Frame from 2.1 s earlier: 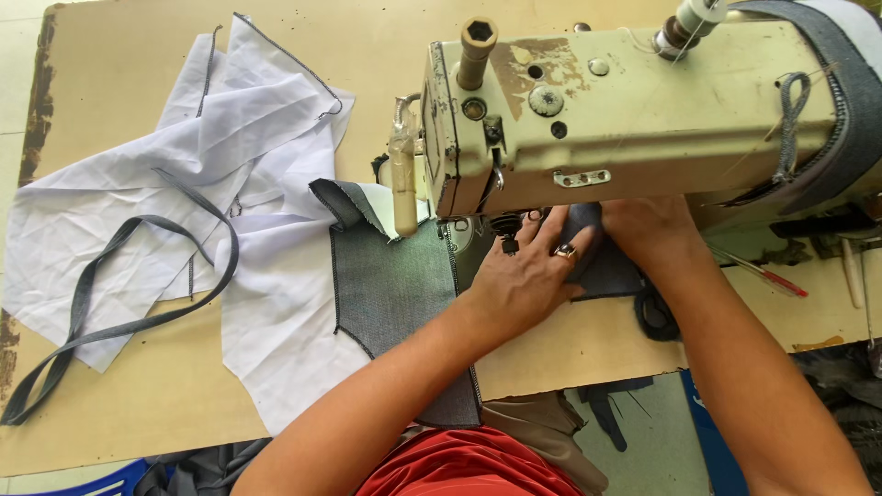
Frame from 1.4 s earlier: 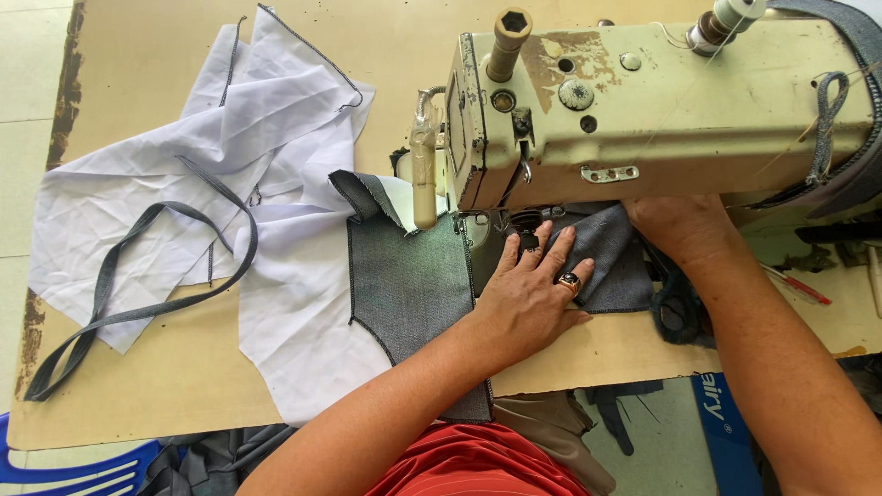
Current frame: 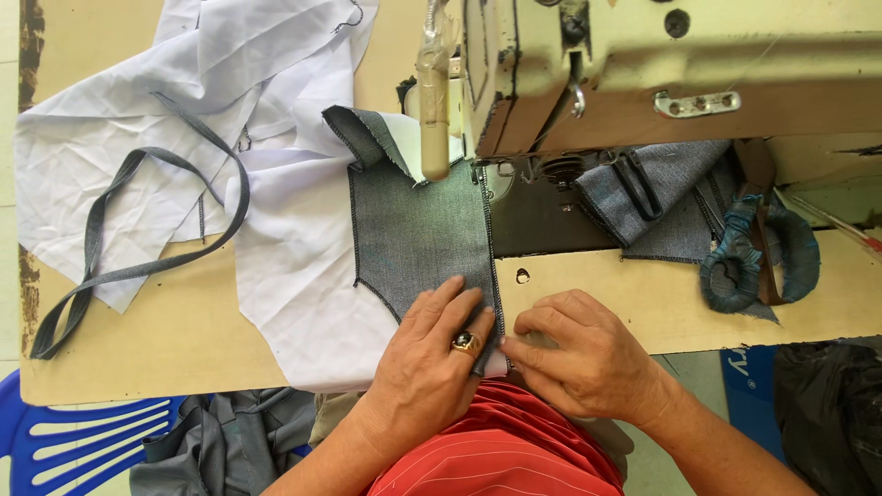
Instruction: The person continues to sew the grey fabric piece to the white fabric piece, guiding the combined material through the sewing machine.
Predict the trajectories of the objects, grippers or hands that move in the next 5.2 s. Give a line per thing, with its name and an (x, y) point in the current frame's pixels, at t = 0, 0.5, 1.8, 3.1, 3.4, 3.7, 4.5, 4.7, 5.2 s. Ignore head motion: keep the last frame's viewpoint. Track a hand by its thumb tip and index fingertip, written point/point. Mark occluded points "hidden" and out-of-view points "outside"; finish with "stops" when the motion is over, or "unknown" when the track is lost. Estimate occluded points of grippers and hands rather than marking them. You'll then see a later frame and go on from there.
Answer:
joined grey and white fabric piece: (365, 255) (363, 253) (371, 254) (370, 188) (367, 178) (363, 194) (364, 197) (364, 196) (360, 191)
left hand: (473, 362)/(491, 316) (482, 368)/(498, 324) (473, 333)/(493, 293) (462, 256)/(484, 218) (460, 245)/(484, 211) (479, 302)/(459, 304) (486, 325)/(480, 328) (487, 324)/(478, 328) (468, 327)/(487, 307)
right hand: (516, 361)/(507, 350) (513, 365)/(504, 346) (528, 340)/(494, 321) (522, 253)/(483, 246) (532, 246)/(481, 237) (525, 319)/(500, 306) (527, 333)/(500, 326) (524, 338)/(496, 325) (522, 345)/(494, 327)

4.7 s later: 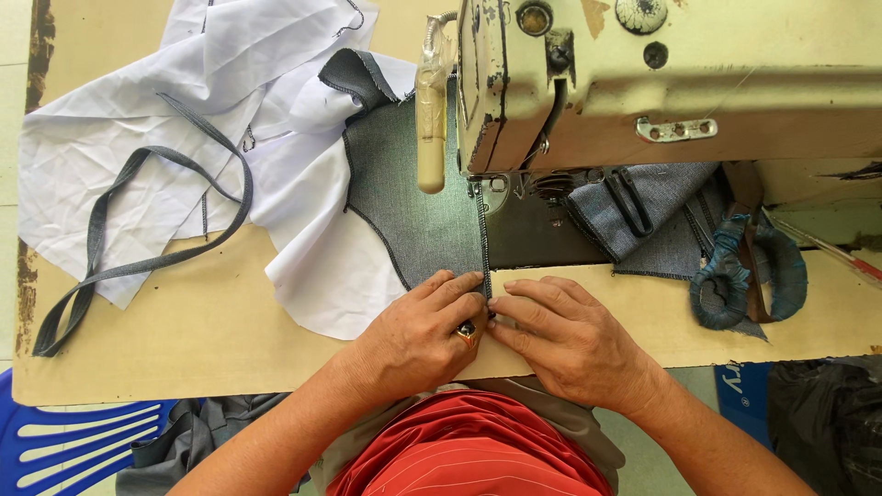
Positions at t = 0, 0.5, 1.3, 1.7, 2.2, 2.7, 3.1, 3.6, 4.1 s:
joined grey and white fabric piece: (365, 200) (358, 192) (356, 145) (358, 118) (357, 116) (355, 113) (353, 112) (329, 163) hidden
left hand: (482, 327)/(474, 331) (463, 330)/(483, 311) (458, 293)/(474, 255) (462, 262)/(473, 226) (446, 235)/(466, 214) (448, 219)/(453, 210) (445, 218)/(455, 197) (433, 203)/(448, 172) (435, 195)/(447, 175)
right hand: (518, 342)/(491, 329) (515, 348)/(489, 330) (499, 287)/(479, 278) (494, 262)/(472, 251) (508, 247)/(474, 229) (510, 240)/(467, 211) (516, 237)/(475, 206) (487, 272)/(478, 240) (495, 269)/(488, 249)

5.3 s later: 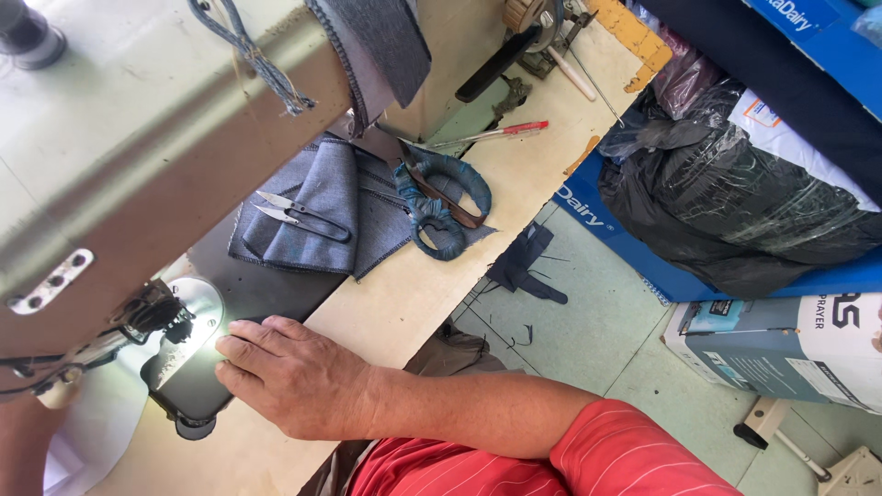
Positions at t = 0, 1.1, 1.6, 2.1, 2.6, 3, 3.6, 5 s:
joined grey and white fabric piece: (96, 420) hidden hidden hidden outside outside outside outside

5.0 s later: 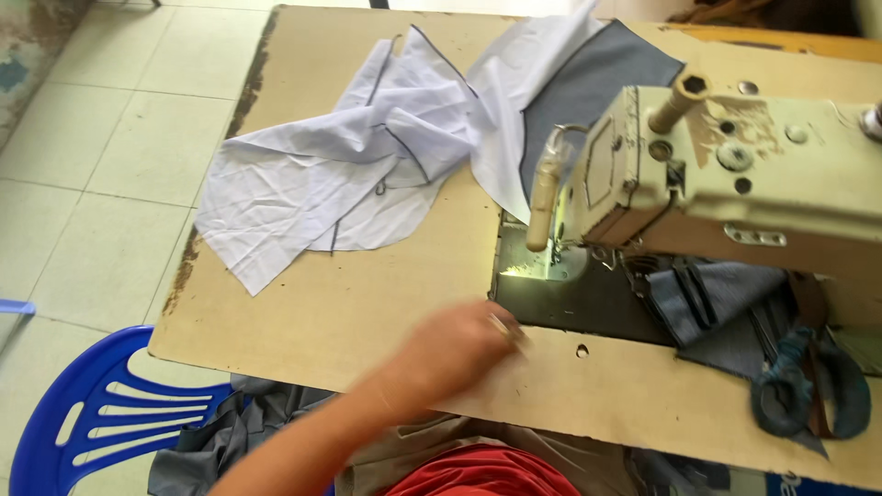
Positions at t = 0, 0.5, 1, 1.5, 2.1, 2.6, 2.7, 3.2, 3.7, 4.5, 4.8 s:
white fabric piece with dark edging: (303, 163) (303, 163) (303, 163) (303, 163) (221, 125) (152, 217) (229, 283) (274, 288) (304, 184) (320, 177) (320, 177)
white fabric piece with dark edging: (386, 207) (395, 180) (318, 121) (398, 260) (329, 228) (348, 181) (359, 185) (273, 132) (489, 430) (577, 388) (556, 390)
left hand: (509, 356)/(520, 343) (387, 142)/(390, 101) (315, 80)/(301, 60) (431, 325)/(451, 315) (149, 51)/(128, 125) outside/(12, 58) (203, 141)/(216, 136) (376, 315)/(378, 310) (326, 206)/(340, 178) (495, 320)/(529, 276) (459, 340)/(459, 340)

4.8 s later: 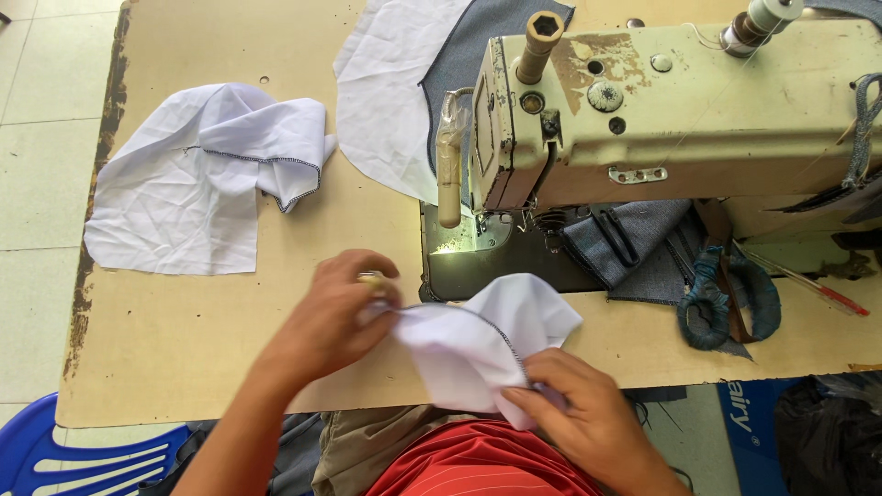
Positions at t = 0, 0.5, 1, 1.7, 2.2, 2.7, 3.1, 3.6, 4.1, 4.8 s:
white fabric piece with dark edging: (482, 344) (400, 368) (456, 352) (445, 369) (442, 375) (370, 315) (352, 312) (388, 388) (147, 343) (323, 342)
black thread snips: (615, 237) (615, 237) (617, 235) (533, 301) (535, 312) (635, 269) stops
left hand: (396, 319)/(396, 319) (319, 224)/(312, 209) (441, 270)/(430, 264) (489, 310)/(494, 314) (495, 337)/(500, 338) (339, 163)/(336, 153) (289, 133)/(291, 124) (290, 275)/(301, 263) outside (404, 436)/(410, 414)
right hand: (510, 401)/(520, 399) (497, 360)/(510, 357) (587, 246)/(619, 218) (520, 320)/(508, 292) (508, 333)/(508, 318) (619, 269)/(633, 244) (485, 322)/(492, 278) unknown

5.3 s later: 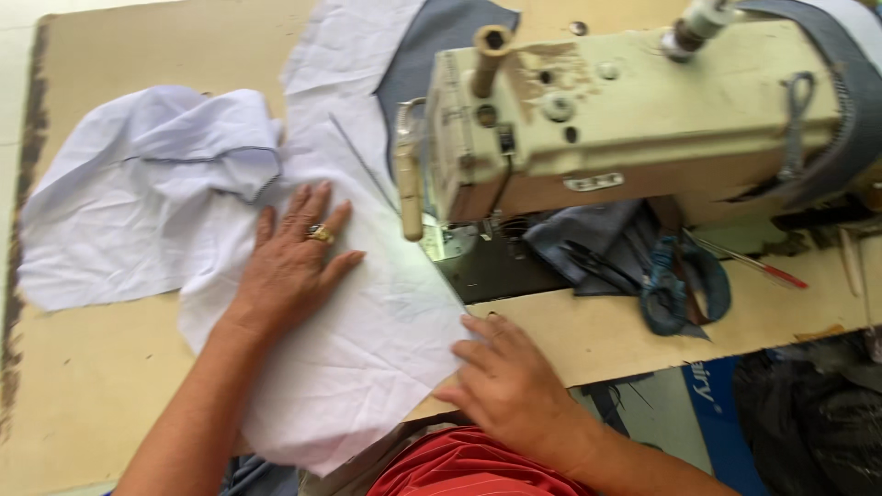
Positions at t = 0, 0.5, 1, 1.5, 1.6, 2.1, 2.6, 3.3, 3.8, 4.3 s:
white fabric piece with dark edging: (331, 317) (324, 276) (331, 279) (299, 275) (299, 275) (299, 275) (299, 275) (296, 302) (311, 272) (311, 272)
grey denim fabric piece: (586, 234) (578, 233) (664, 226) (468, 324) (397, 342) (391, 337) (422, 389) (422, 448) (434, 395) (396, 307)
left hand: (358, 263)/(347, 210) (449, 337)/(445, 317) (471, 384)/(467, 352) (405, 385)/(408, 360) (341, 334)/(339, 317) (338, 392)/(327, 361) outside (379, 400)/(375, 323) (288, 341)/(292, 325) (378, 170)/(375, 165)
right hand: (435, 404)/(456, 386) (616, 226)/(614, 225) (693, 242)/(701, 235) (554, 339)/(543, 302) (515, 321)/(514, 285) (521, 293)/(527, 256) (513, 402)/(460, 381) (495, 487)/(450, 455) (531, 416)/(511, 386) (471, 371)/(476, 376)

